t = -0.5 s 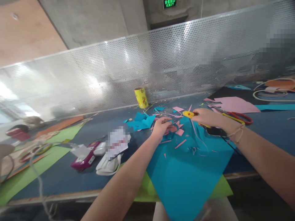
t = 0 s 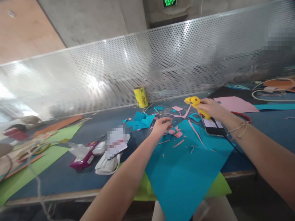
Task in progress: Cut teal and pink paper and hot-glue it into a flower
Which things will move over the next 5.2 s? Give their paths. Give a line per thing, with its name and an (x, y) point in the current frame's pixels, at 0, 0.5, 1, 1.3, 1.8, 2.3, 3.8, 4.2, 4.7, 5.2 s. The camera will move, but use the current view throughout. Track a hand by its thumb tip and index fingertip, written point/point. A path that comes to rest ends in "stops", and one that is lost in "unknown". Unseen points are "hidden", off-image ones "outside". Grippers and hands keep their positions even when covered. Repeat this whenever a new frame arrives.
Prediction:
yellow hot glue gun: (194, 102) (190, 105) (186, 108) (185, 110) (188, 109) (189, 110) (185, 109) (183, 112) (185, 110) (185, 109)
thin pink paper strip: (171, 122) (170, 118) (172, 116) (173, 116) (170, 114) stops
left hand: (173, 122)/(173, 120) (172, 118)/(170, 118) (174, 120)/(171, 119) (174, 120)/(172, 117) (168, 116)/(166, 115) (164, 115)/(162, 114) (161, 114)/(160, 115) (162, 114)/(160, 116) (164, 114)/(162, 115) (164, 115)/(163, 115)
right hand: (196, 108)/(196, 109) (186, 111)/(185, 114) (181, 117)/(180, 117) (180, 119)/(179, 119) (183, 116)/(183, 118) (182, 116)/(185, 120) (183, 118)/(186, 106) (181, 122)/(184, 111) (184, 119)/(186, 110) (185, 117)/(187, 108)

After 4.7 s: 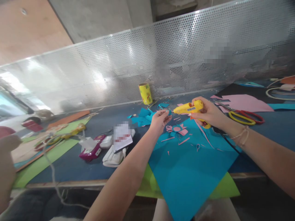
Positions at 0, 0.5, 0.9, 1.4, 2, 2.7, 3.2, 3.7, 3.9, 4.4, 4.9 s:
yellow hot glue gun: (192, 107) (192, 106) (193, 106) (193, 105) (192, 107) (194, 105) (190, 111) (186, 123) stops
thin pink paper strip: (172, 111) (173, 111) (173, 111) (173, 111) (173, 111) (174, 112) (174, 111) (175, 112) (175, 112) (177, 112) (179, 112)
left hand: (169, 111)/(167, 112) (169, 112)/(168, 112) (170, 112)/(168, 112) (170, 112)/(168, 112) (169, 111)/(167, 112) (169, 111)/(167, 111) (168, 111)/(166, 111) (167, 110)/(165, 111) (168, 110)/(166, 112) (170, 110)/(168, 111) (177, 114)/(174, 114)
right hand: (190, 116)/(193, 107) (191, 114)/(194, 105) (192, 114)/(194, 105) (193, 113)/(194, 104) (192, 115)/(194, 106) (194, 112)/(195, 102) (192, 116)/(188, 103) (191, 127)/(183, 120) (188, 128)/(183, 121) (185, 119)/(183, 122) (187, 121)/(185, 115)

